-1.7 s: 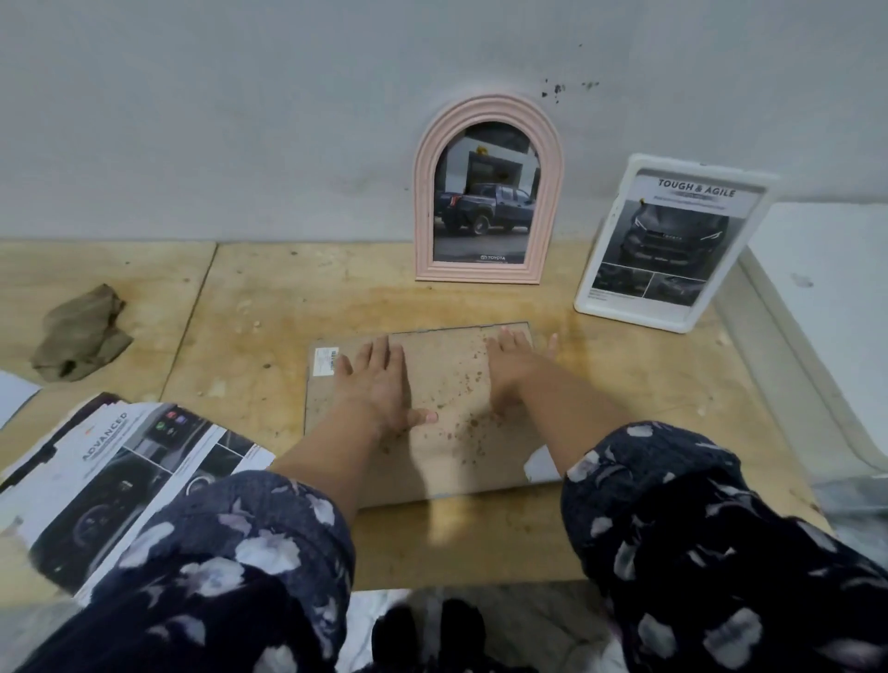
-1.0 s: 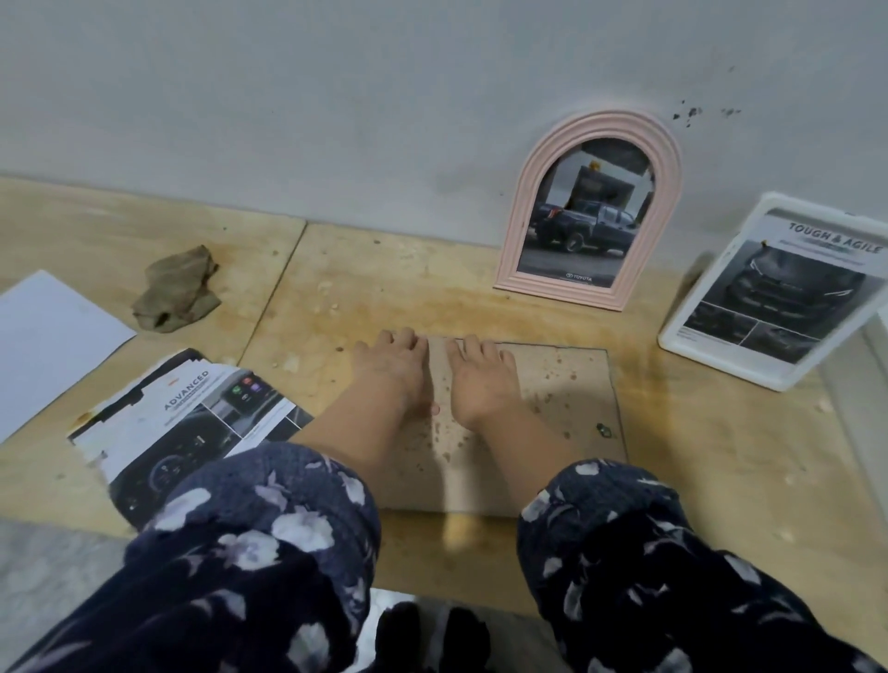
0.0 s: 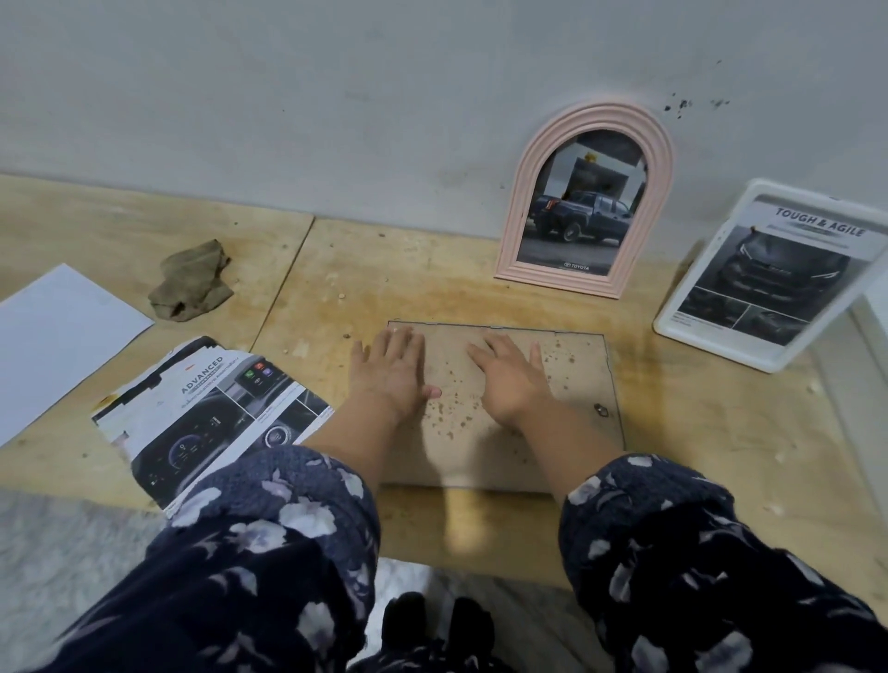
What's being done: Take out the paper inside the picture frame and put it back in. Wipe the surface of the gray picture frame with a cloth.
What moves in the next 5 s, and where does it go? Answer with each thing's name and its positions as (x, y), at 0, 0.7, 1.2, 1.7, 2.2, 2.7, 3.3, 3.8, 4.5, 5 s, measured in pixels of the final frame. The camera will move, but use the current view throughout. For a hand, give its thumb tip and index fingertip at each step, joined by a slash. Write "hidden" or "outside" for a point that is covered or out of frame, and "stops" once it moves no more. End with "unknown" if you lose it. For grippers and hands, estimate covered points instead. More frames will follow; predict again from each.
gray picture frame: (497, 407) (499, 411) (487, 330) (344, 307) (136, 384) (27, 336) (62, 314) (299, 317) (405, 371) (429, 377)
brown cloth: (191, 280) (191, 280) (191, 280) (196, 276) (200, 272) (204, 267) (244, 257) (447, 288) (517, 368) (530, 334)
left hand: (440, 381)/(417, 326) (407, 397)/(379, 392) (260, 296)/(319, 316) (137, 342)/(174, 330) outside outside outside (158, 345)/(188, 348) (347, 431)/(359, 433) (436, 462)/(398, 432)
right hand: (497, 384)/(472, 334) (611, 416)/(609, 419) (669, 362)/(637, 328) (534, 272)/(503, 238) (292, 291)/(266, 284) (191, 289)/(200, 257) (226, 269)/(233, 249) (433, 283)/(429, 263) (511, 364)/(523, 339) (528, 314)/(530, 300)

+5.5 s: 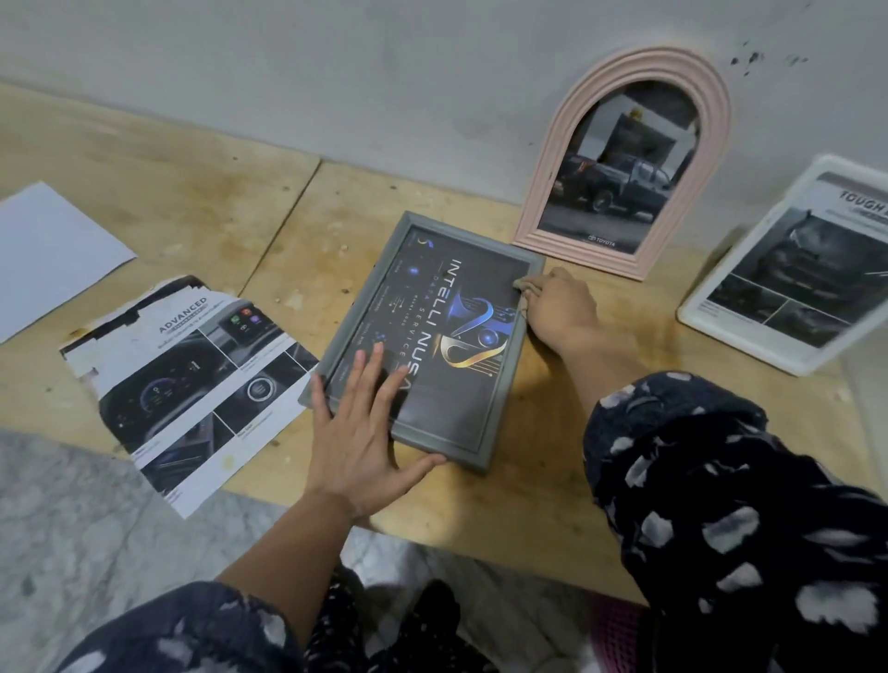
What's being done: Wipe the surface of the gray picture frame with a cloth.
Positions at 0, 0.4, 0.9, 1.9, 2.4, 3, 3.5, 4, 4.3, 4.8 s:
gray picture frame: (431, 337) (432, 340) (426, 345) (440, 329) (438, 329) (435, 327) (439, 324) (434, 326) (434, 332) (433, 319)
brown cloth: (527, 287) (500, 387) (480, 461) (501, 282) (442, 414) (461, 252) (403, 383) (403, 377) (422, 330) (416, 261)
car brochure page: (197, 390) (197, 390) (197, 390) (197, 390) (197, 390) (197, 390) (197, 390) (169, 382) (166, 384) (173, 383)
left hand: (444, 449)/(401, 366) (444, 448)/(395, 369) (440, 458)/(395, 358) (397, 426)/(352, 333) (396, 433)/(348, 331) (400, 420)/(359, 332) (397, 426)/(358, 333) (358, 414)/(328, 349) (361, 410)/(341, 348) (364, 403)/(343, 348)
right hand: (532, 284)/(519, 286) (502, 388)/(492, 373) (487, 461)/(468, 456) (519, 288)/(508, 271) (455, 412)/(453, 401) (474, 257)/(466, 253) (411, 369)/(405, 365) (414, 382)/(399, 370) (429, 291)/(416, 290) (432, 241)/(430, 242)

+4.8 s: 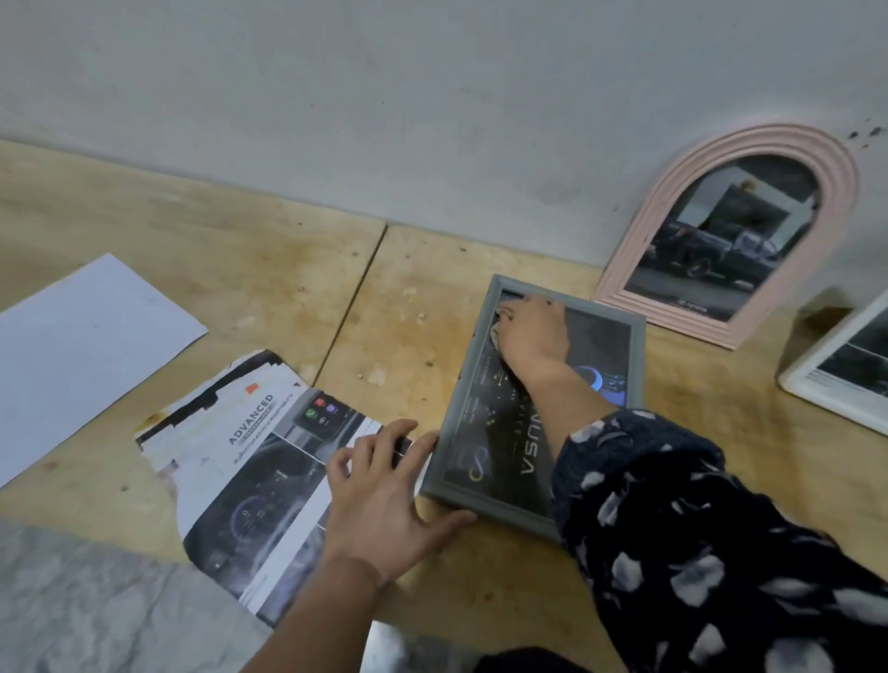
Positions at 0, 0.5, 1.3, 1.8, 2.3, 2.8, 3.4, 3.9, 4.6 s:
gray picture frame: (541, 402) (544, 409) (538, 428) (543, 406) (545, 413) (540, 417) (546, 411) (547, 415) (548, 422)
brown cloth: (498, 330) (475, 458) (495, 291) (459, 383) (442, 489) (488, 312) (452, 435) (489, 486) (461, 476)
left hand: (476, 503)/(437, 433) (475, 510)/(436, 430) (472, 510)/(437, 426) (472, 510)/(409, 417) (471, 513)/(400, 422) (472, 511)/(414, 423) (472, 508)/(405, 412) (469, 508)/(409, 419) (452, 503)/(419, 439)
right hand: (519, 311)/(511, 310) (486, 428)/(477, 416) (500, 268)/(492, 266) (463, 367)/(454, 363) (442, 462)/(425, 467) (497, 305)/(482, 298) (450, 418)/(439, 417) (503, 468)/(469, 458) (469, 454)/(448, 435)

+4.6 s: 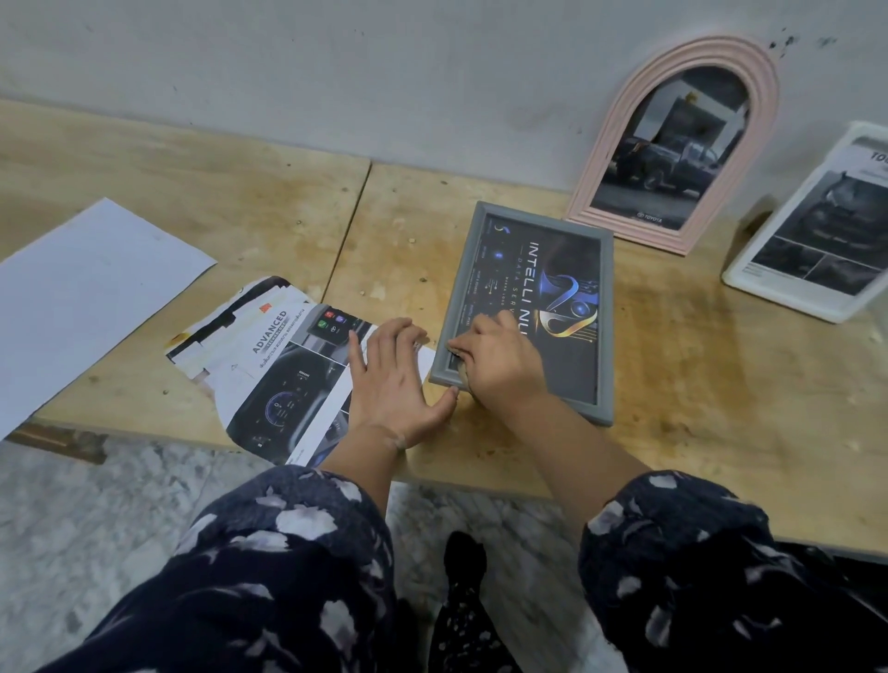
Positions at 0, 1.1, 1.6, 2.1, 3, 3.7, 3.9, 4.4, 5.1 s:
gray picture frame: (530, 308) (535, 309) (534, 308) (531, 307) (511, 320) (506, 338) (501, 344) (500, 336) (391, 202)
brown cloth: (459, 362) (458, 378) (548, 395) (602, 415) (469, 212) (536, 237) (571, 270) (578, 314) (519, 274)
car brochure page: (284, 375) (264, 330) stops
left hand: (454, 383)/(421, 335) (456, 316)/(441, 331) (459, 328)/(443, 323) (458, 328)/(443, 322) (461, 242)/(446, 238) (460, 257)/(438, 234) (468, 257)/(439, 235) (460, 233)/(453, 234) (271, 147)/(290, 152)
right hand: (466, 341)/(446, 331) (458, 389)/(442, 380) (543, 421)/(529, 413) (612, 414)/(592, 410) (468, 201)/(454, 207) (546, 227)/(534, 230) (587, 244)/(573, 241) (601, 276)/(598, 273) (531, 230)/(523, 247)

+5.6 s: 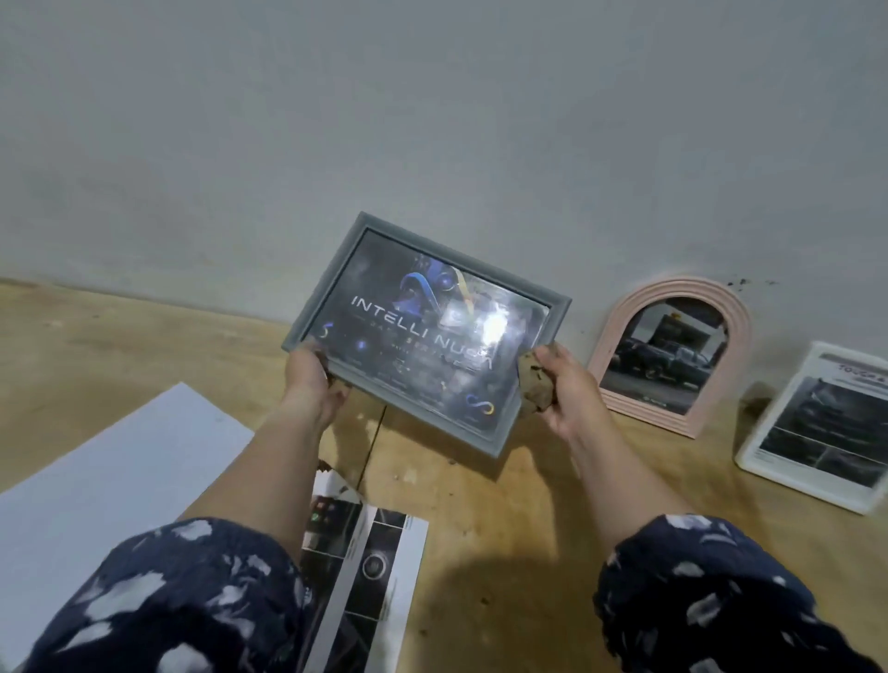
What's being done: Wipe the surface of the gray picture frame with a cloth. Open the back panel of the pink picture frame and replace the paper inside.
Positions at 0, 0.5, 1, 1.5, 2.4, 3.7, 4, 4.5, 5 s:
gray picture frame: (427, 333) (447, 319) stops
brown cloth: (534, 380) (537, 353) (533, 353) (528, 366) (386, 423) stops
pink arched picture frame: (667, 355) (667, 355) (667, 355) (667, 355) (667, 355) (666, 345) (639, 355) (637, 490) (614, 535)
arched brown back panel: hidden hidden hidden hidden hidden hidden hidden (659, 494) (627, 541)
truck picture paper with white back: (666, 357) (666, 357) (666, 357) (666, 357) (666, 357) (670, 348) (646, 357) hidden hidden
left hand: (327, 343)/(340, 337) (347, 287)/(368, 305) (368, 293)/(380, 307) (379, 364)/(350, 362) (345, 426)/(328, 425) (595, 304)/(568, 320) (566, 294)/(540, 297) (556, 439)/(522, 442) (540, 525)/(515, 503)
right hand: (535, 351)/(535, 344) (542, 326)/(556, 314) (541, 327)/(553, 316) (513, 361)/(539, 360) (423, 431)/(425, 400) (739, 345)/(725, 331) (703, 341)/(683, 319) (634, 508)/(600, 477) (605, 591)/(589, 580)

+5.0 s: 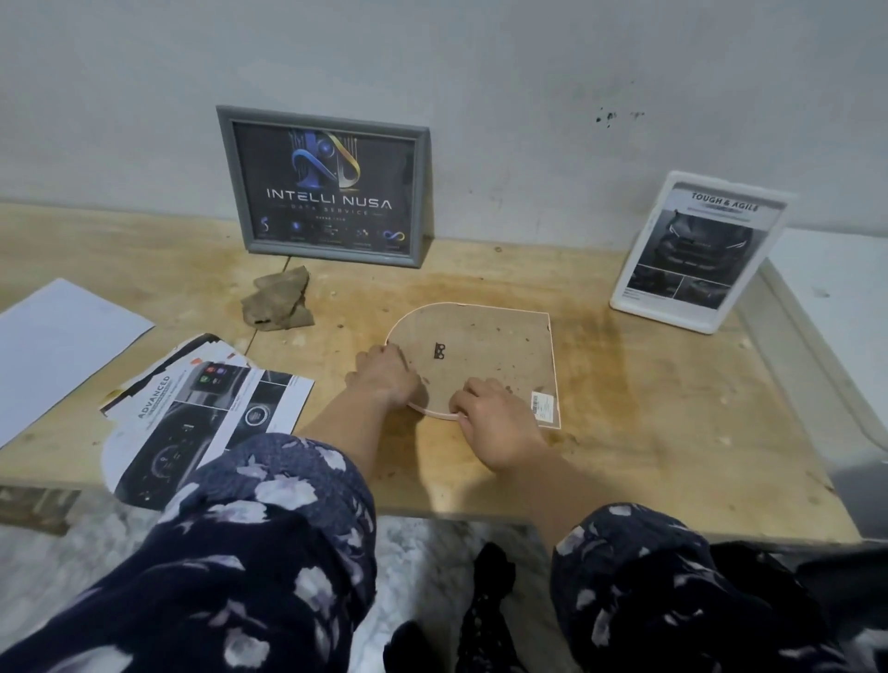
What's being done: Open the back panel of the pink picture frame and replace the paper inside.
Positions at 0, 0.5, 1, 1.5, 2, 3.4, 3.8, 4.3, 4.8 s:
pink arched picture frame: (475, 364) (473, 365) (477, 364) (476, 365) (470, 397) (484, 359) (484, 359) (472, 363) (475, 368)
arched brown back panel: (476, 361) (474, 366) (477, 366) (471, 366) (470, 344) (670, 401) (684, 405) stops
truck picture paper with white back: hidden hidden hidden hidden (480, 380) (480, 380) (497, 361) (479, 363) (481, 357)
left hand: (410, 363)/(394, 351) (418, 368)/(391, 354) (430, 346)/(389, 351) (431, 355)/(400, 352) (425, 310)/(395, 306) (618, 380)/(601, 360) (472, 360)/(437, 337) (438, 378)/(400, 362) (417, 348)/(409, 347)
right hand: (463, 407)/(453, 402) (558, 390)/(549, 379) (555, 388)/(553, 363) (564, 391)/(554, 364) (564, 358)/(562, 348) (733, 430)/(740, 396) (575, 378)/(573, 354) (512, 396)/(549, 380) (513, 383)/(541, 376)

